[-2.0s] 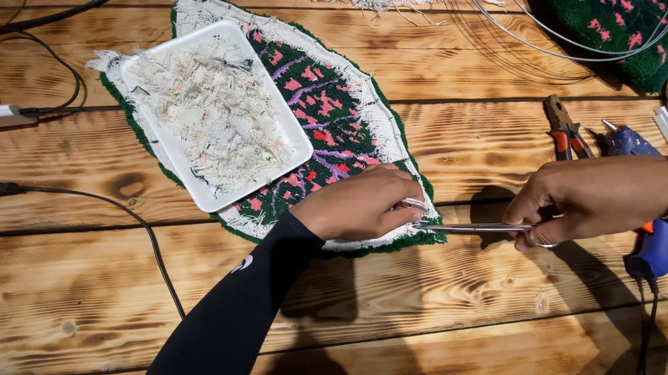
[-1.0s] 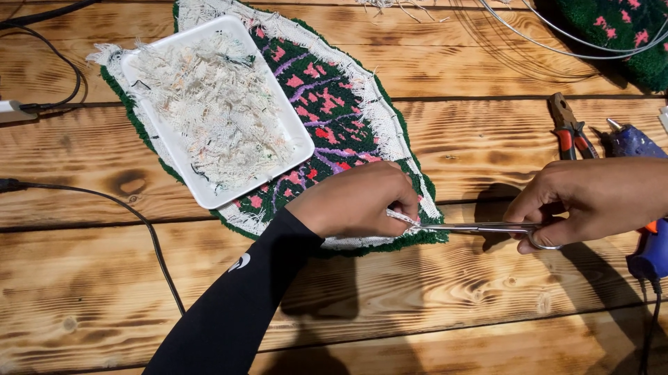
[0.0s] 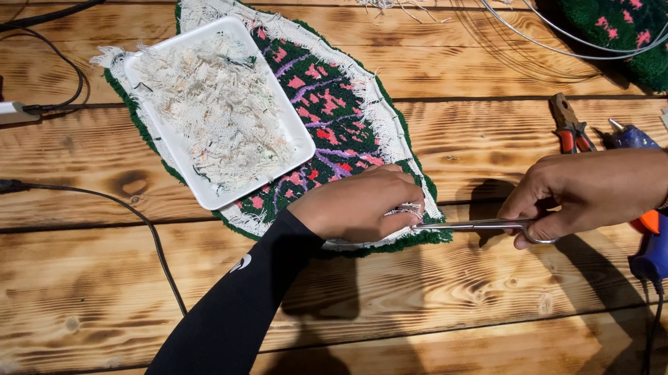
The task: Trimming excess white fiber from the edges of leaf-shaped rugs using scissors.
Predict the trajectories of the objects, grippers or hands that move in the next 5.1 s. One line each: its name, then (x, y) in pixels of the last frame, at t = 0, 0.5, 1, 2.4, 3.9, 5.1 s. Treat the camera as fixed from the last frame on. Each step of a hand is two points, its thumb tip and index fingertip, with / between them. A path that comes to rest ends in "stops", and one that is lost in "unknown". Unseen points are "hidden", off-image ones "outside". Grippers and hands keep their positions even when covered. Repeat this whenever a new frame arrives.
metal scissors: (485, 224) (487, 226) (488, 220) (504, 199) (458, 168) (420, 156)
tuft of white fiber: (408, 209) (409, 206) (396, 190) hidden hidden hidden
left hand: (413, 223)/(414, 214) (414, 220)/(412, 213) (406, 202)/(406, 196) (406, 226)/(403, 224) (247, 103)/(242, 104) (267, 129)/(262, 130)
right hand: (528, 248)/(521, 249) (530, 250)/(526, 251) (529, 250)/(521, 246) (543, 233)/(525, 221) (467, 212)/(481, 208) (426, 203)/(427, 191)

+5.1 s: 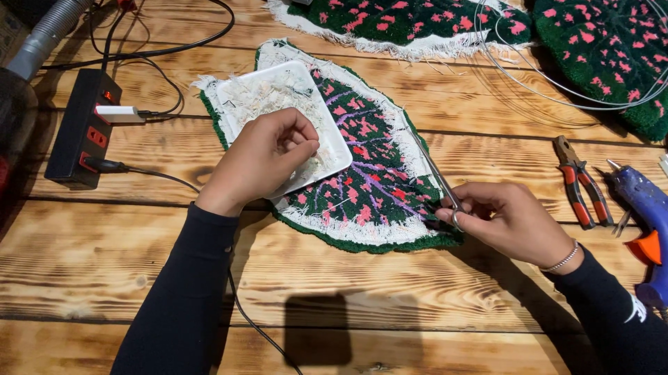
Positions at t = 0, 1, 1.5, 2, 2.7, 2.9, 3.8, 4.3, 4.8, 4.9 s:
metal scissors: (439, 179) (488, 236) (484, 234) (476, 228) (465, 239) (461, 242) (461, 237) stops
tuft of white fiber: hidden (403, 222) (403, 226) (400, 223) (393, 231) stops
left hand: (317, 145)/(312, 146) (415, 224)/(409, 216) (412, 232)/(406, 227) (413, 226)/(404, 222) (399, 241)/(392, 232) stops
right hand: (444, 219)/(445, 210) (523, 270)/(526, 252) (508, 256)/(533, 233) (509, 244)/(508, 232) (495, 255)/(494, 239) (491, 258)/(492, 243) (493, 254)/(502, 234) (492, 255)/(493, 237) stops

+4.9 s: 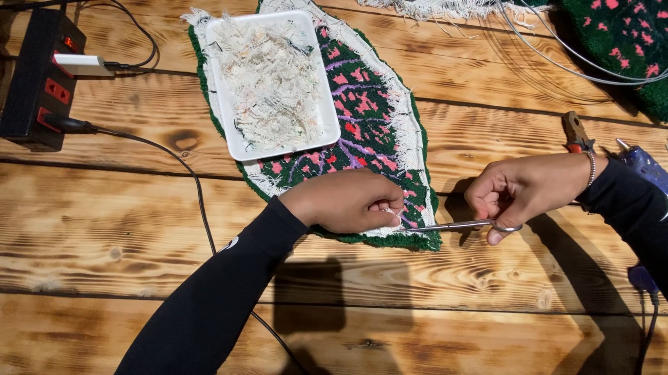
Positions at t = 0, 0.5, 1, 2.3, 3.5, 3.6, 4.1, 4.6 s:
metal scissors: (459, 225) (456, 226) (457, 226) (455, 225) (461, 220) (462, 218) (472, 217) (469, 229)
tuft of white fiber: (391, 213) (394, 213) (395, 213) (397, 212) (305, 103) (298, 101) hidden hidden
left hand: (397, 224)/(387, 217) (399, 224)/(388, 218) (398, 223)/(384, 218) (400, 224)/(390, 220) (306, 109)/(299, 102) (299, 110)/(293, 100) (360, 149)/(360, 126) (386, 233)/(388, 224)
right hand: (490, 245)/(502, 225) (487, 247)/(496, 229) (490, 247)/(498, 226) (490, 246)/(494, 223) (488, 249)/(495, 232) (487, 249)/(497, 233) (496, 251)/(509, 233) (497, 263)/(509, 247)

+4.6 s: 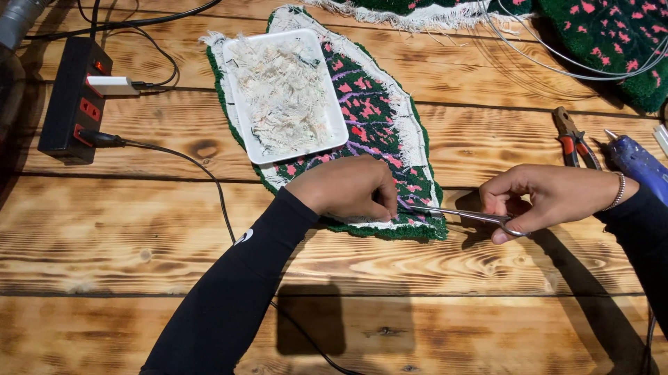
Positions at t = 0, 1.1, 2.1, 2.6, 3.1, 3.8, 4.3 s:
metal scissors: (466, 214) (457, 220) (452, 221) (448, 224) (442, 224) stops
left hand: (388, 221)/(390, 212) (392, 217)/(386, 213) (393, 215)/(389, 212) (379, 220)/(386, 210) (386, 215)/(380, 209) (387, 214)/(380, 207) (372, 222)/(381, 210)
right hand: (493, 242)/(504, 228) (485, 242)/(498, 218) (481, 244)/(493, 218) (481, 247)/(491, 223) (478, 248)/(489, 221) (470, 251)/(478, 231) (472, 251)/(476, 230)

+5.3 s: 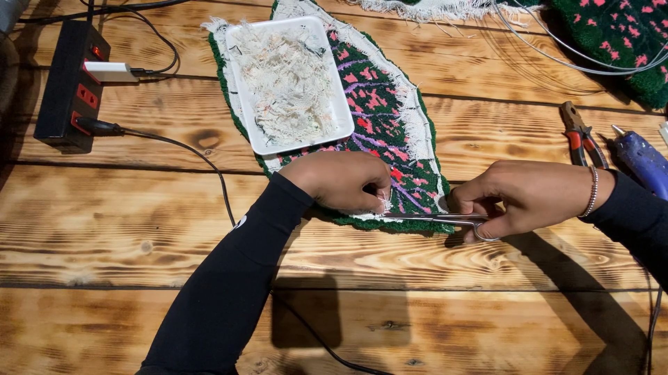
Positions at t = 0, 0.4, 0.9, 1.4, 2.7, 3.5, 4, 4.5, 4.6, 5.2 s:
tuft of white fiber: (385, 204) (384, 204) (374, 208) (380, 205) (380, 198) (368, 190) hidden hidden hidden hidden
left hand: (381, 213)/(377, 199) (381, 212)/(376, 198) (365, 214)/(371, 207) (373, 210)/(373, 197) (375, 200)/(373, 193) (364, 197)/(362, 184) (293, 81)/(283, 76) (367, 192)/(374, 172) (373, 212)/(380, 198) (369, 200)/(359, 200)
right hand: (470, 243)/(473, 221) (472, 239)/(467, 223) (467, 239)/(469, 220) (464, 239)/(470, 219) (456, 243)/(469, 218) (461, 242)/(469, 220) (459, 242)/(477, 217) (465, 247)/(479, 221) (468, 246)/(481, 219) (473, 247)/(486, 230)

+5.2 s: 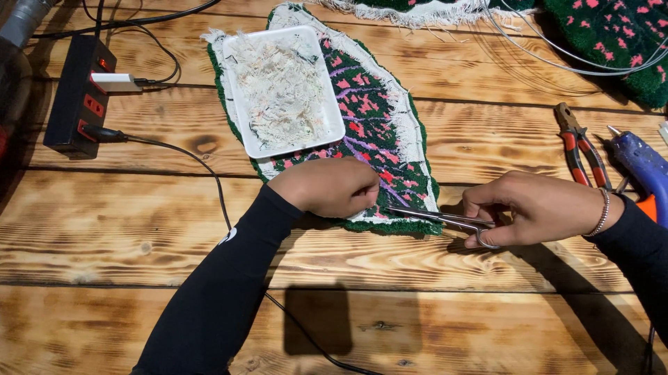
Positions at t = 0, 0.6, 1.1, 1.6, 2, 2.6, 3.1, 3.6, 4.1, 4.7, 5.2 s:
metal scissors: (443, 218) (434, 223) (435, 224) (440, 223) (432, 223) (422, 216) (418, 215) (414, 211) (425, 212) stops
left hand: (370, 201)/(359, 202) (315, 117)/(314, 108) (283, 82)/(287, 75) (357, 213)/(366, 202) (355, 213)/(351, 207) (353, 204)/(360, 200) (352, 201)/(362, 196) (352, 205)/(363, 187) (362, 212)/(361, 204) (340, 151)/(336, 153) (287, 73)/(289, 65)
right hand: (472, 246)/(485, 229) (456, 257)/(466, 233) (460, 257)/(474, 233) (465, 259)/(471, 235) (457, 255)/(466, 230) (447, 244)/(452, 215) (443, 242)/(445, 214) (433, 241)/(439, 214) (445, 244)/(464, 220) stops

